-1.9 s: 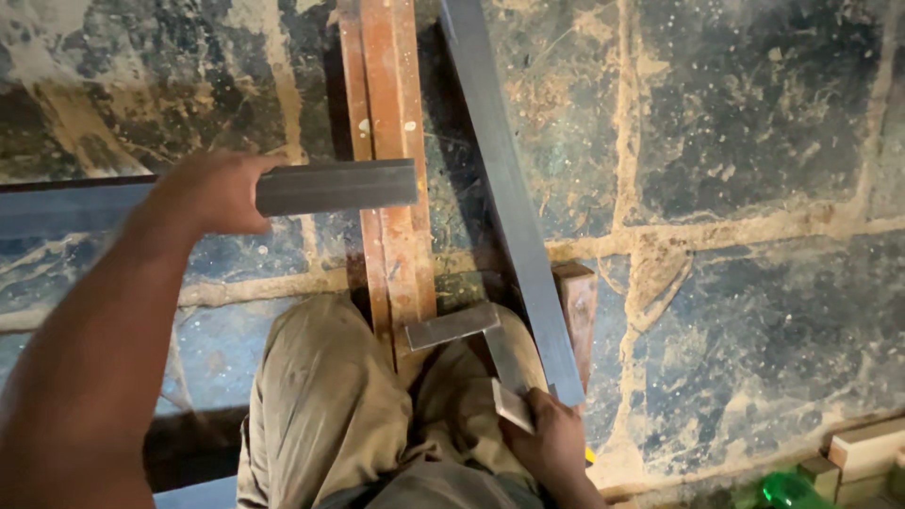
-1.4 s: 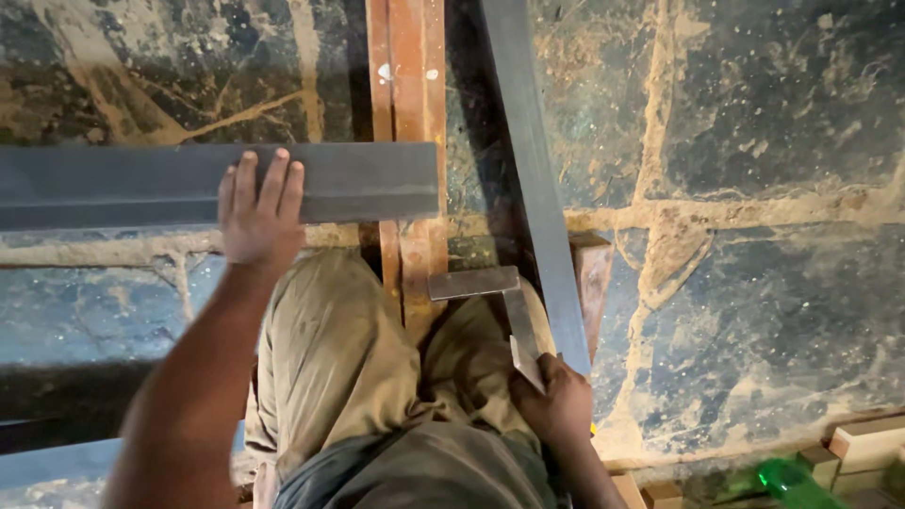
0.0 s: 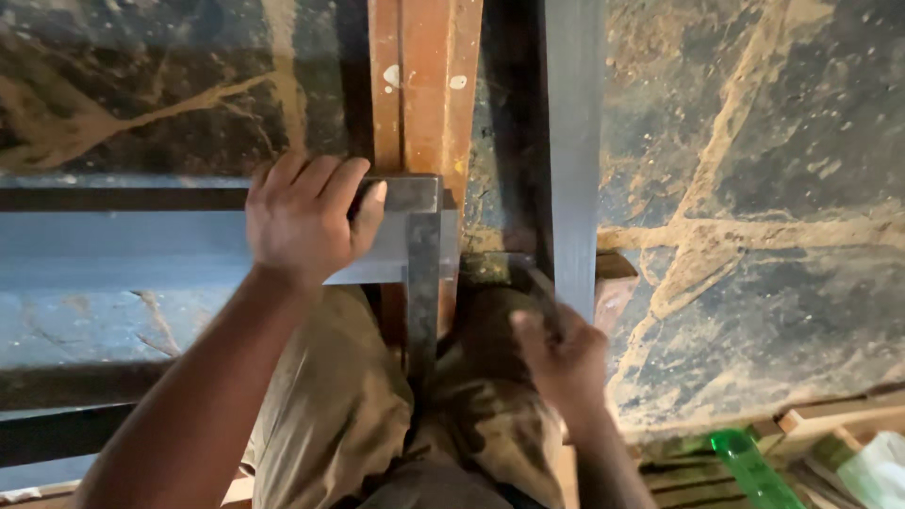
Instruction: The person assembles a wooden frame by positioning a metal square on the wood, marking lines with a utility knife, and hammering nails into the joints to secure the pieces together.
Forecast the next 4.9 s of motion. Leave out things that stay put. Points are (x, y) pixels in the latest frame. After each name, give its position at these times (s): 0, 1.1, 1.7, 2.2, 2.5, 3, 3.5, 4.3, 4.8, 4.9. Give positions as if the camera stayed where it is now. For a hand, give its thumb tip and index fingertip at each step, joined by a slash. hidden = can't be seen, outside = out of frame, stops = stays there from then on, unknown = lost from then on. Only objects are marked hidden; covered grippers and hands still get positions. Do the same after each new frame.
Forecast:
metal try square: (423, 238) (440, 224) (430, 226) (434, 221) (437, 221) (437, 223) (435, 221) (432, 221) stops
chisel with yellow and black handle: (560, 325) (544, 383) (531, 228) (548, 347) (531, 365) (533, 362) (531, 361) (476, 297) (461, 298) (466, 303)
left hand: (382, 186)/(359, 171) (411, 225)/(377, 173) (389, 189)/(360, 175) (408, 219)/(367, 169) (409, 219)/(372, 167) (408, 220)/(369, 170) (409, 219)/(370, 168) (404, 209)/(365, 160) stops
right hand: (519, 321)/(526, 305) (518, 369)/(536, 372) (514, 195)/(548, 193) (516, 323)/(528, 334) (504, 348)/(520, 347) (504, 339)/(513, 322) (505, 342)/(517, 333) (471, 267)/(477, 251) (453, 261)/(464, 240) (456, 259)/(469, 246)

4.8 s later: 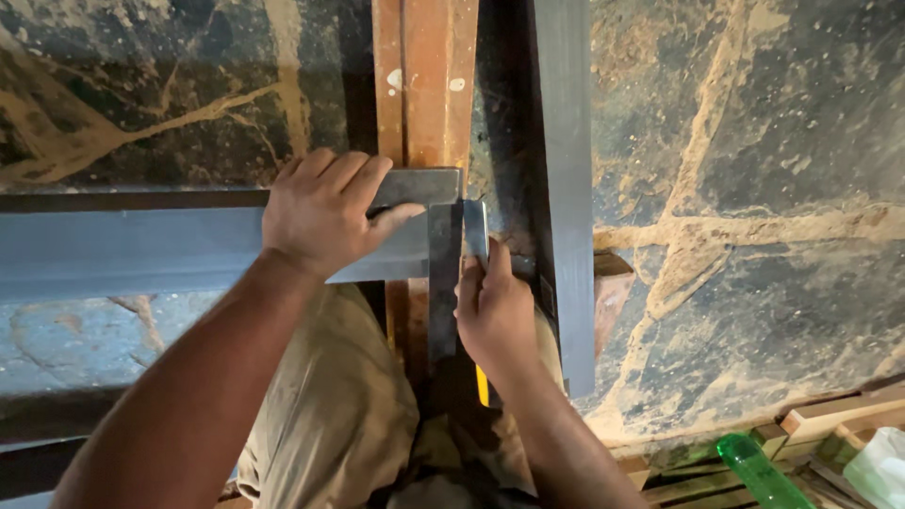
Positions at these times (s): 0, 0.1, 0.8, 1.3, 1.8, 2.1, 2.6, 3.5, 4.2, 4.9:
metal try square: (444, 223) (445, 224) (442, 222) (440, 220) (440, 217) (438, 216) (437, 215) (438, 213) (436, 213) (463, 305)
chisel with yellow and black handle: (479, 300) (484, 304) (490, 364) (476, 293) (475, 337) (477, 347) (468, 347) (470, 346) (469, 358) (621, 425)
left hand: (416, 211)/(379, 164) (416, 212)/(379, 165) (413, 203)/(374, 160) (408, 202)/(371, 159) (412, 197)/(370, 153) (409, 197)/(368, 153) (409, 196)/(366, 153) (411, 195)/(368, 150) (406, 194)/(365, 150) (421, 300)/(359, 269)
right hand: (470, 263)/(479, 243) (473, 261)/(484, 249) (469, 310)/(482, 300) (462, 248)/(466, 234) (463, 297)/(477, 284) (463, 303)/(471, 303) (453, 303)/(463, 301) (454, 306)/(470, 295) (454, 324)/(466, 321) (559, 415)/(587, 410)

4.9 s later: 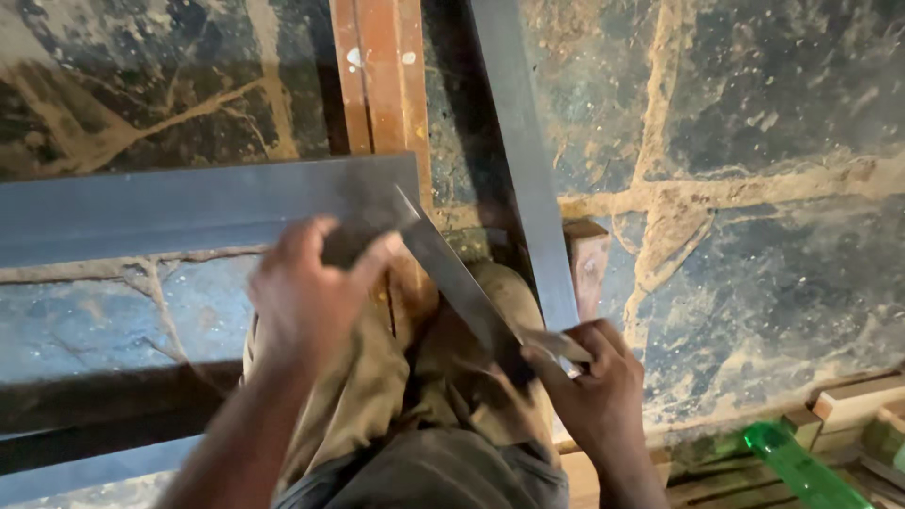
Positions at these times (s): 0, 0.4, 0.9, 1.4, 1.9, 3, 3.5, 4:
metal try square: (427, 247) (517, 302) (737, 191) (680, 190) (664, 135) stops
chisel with yellow and black handle: (594, 362) (588, 395) (693, 262) (631, 239) (526, 170) (556, 124) (556, 124) (567, 116)
long gray frame beam: (209, 209) (209, 209) (243, 201) (199, 94) (164, 71) (166, 60) (110, 42) (118, 51)
gray frame beam with notched ends: (526, 156) (526, 156) (526, 156) (526, 156) (485, 75) (554, 32) (545, 42) (555, 49)
left hand: (393, 250)/(339, 228) (471, 301)/(427, 262) (400, 214)/(353, 138) (320, 51)/(311, 69) (311, 57)/(301, 64) (299, 35)/(293, 41) stops
right hand: (534, 357)/(563, 354) (540, 384)/(567, 370) (682, 242)/(696, 252) (622, 230)/(636, 239) (509, 159)/(533, 169) (525, 117)/(569, 106) (521, 116)/(574, 109) (525, 113)/(580, 103)

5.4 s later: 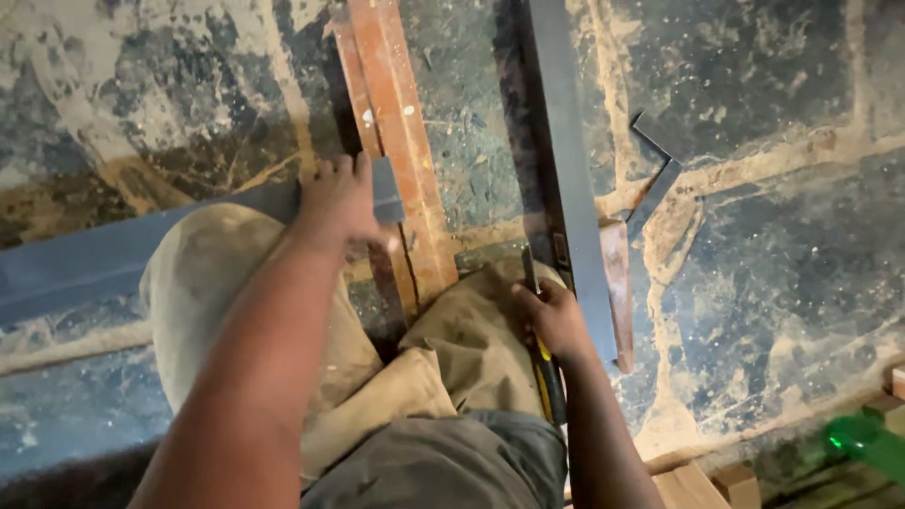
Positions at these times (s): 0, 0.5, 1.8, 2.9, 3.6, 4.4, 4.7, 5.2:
chisel with yellow and black handle: (543, 336) (538, 328) (394, 180) hidden (507, 225) (475, 184) (463, 184) (466, 178)
long gray frame beam: (184, 226) (187, 220) (199, 293) stops
wooden club mallet: (617, 290) (617, 290) (649, 292) (585, 345) (589, 346) (706, 325) (555, 181) (653, 194)
left hand: (378, 239)/(358, 158) (364, 219)/(361, 152) (424, 187)/(412, 182) unknown
right hand: (517, 287)/(517, 294) (514, 277)/(517, 289) (630, 334)/(636, 335) (575, 432)/(590, 391) (578, 432)/(591, 396) (678, 329)/(679, 285) (613, 237)/(629, 193) (589, 234)/(617, 191)

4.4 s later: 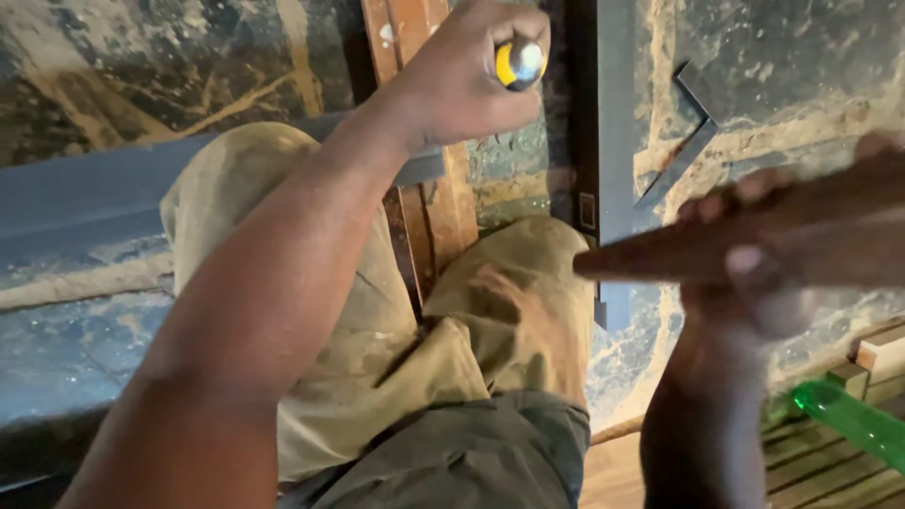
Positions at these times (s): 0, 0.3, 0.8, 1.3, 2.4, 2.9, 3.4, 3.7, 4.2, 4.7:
chisel with yellow and black handle: (519, 64) (500, 66) (506, 58) hidden hidden (553, 89) (544, 83) (539, 81) (532, 77) (514, 52)
wooden club mallet: (778, 238) (623, 59) (754, 68) (599, 62) (593, 271) (597, 272) (600, 270) (601, 268) (601, 268) (731, 181)
left hand: (531, 100)/(523, 70) (522, 90)/(518, 46) (524, 89)/(520, 54) (512, 100)/(501, 41) (542, 73)/(521, 97) (547, 118)/(541, 95) (544, 104)/(526, 108) (544, 78)/(522, 84) (538, 85)/(515, 105) (526, 92)/(522, 54)
right hand: (746, 242)/(753, 192) (683, 134)/(724, 67) (659, 126)/(716, 60) (642, 132)/(684, 89) (575, 332)/(594, 298) (577, 332)/(593, 293) (580, 332)/(595, 294) (582, 332)/(596, 295) (581, 332)/(595, 293) (655, 242)/(674, 205)

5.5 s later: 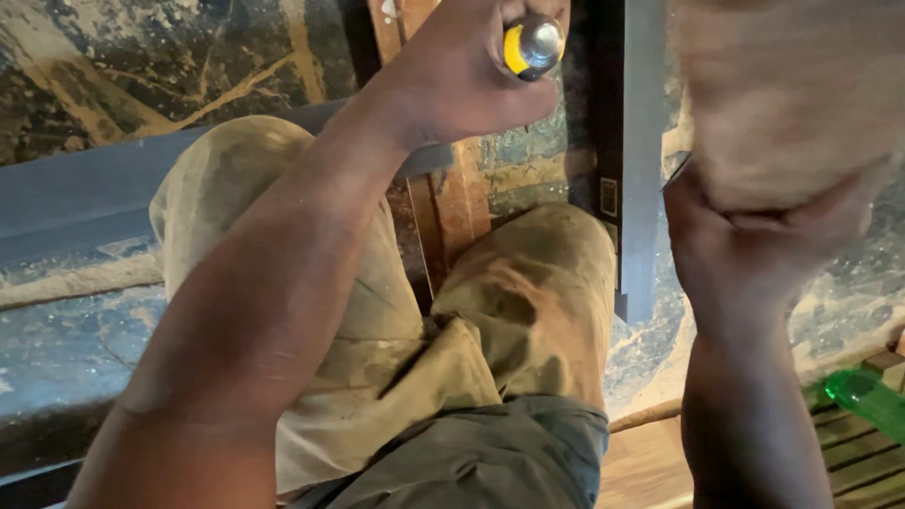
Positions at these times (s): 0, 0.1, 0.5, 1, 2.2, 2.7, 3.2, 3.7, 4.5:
chisel with yellow and black handle: (532, 47) (523, 53) (490, 78) (519, 67) (540, 91) (548, 113) (524, 108) (533, 106) (526, 108)
wooden club mallet: (785, 106) (645, 84) (636, 80) (663, 213) (618, 279) (721, 209) (680, 135) (801, 163) (799, 197)
left hand: (539, 95)/(533, 52) (543, 94)/(531, 57) (532, 100)/(531, 45) (541, 105)/(533, 70) (558, 137)/(553, 107) (552, 147)/(547, 117) (549, 141)/(542, 107) (543, 138)/(540, 103) (539, 139)/(527, 114)
right hand: (722, 168)/(804, 101) (715, 159)/(791, 96) (696, 144)/(768, 86) (629, 306)/(667, 263) (597, 346)/(615, 308) (644, 309)/(654, 285) (721, 201)/(783, 149) (682, 203)/(742, 170) (678, 281)/(737, 249)

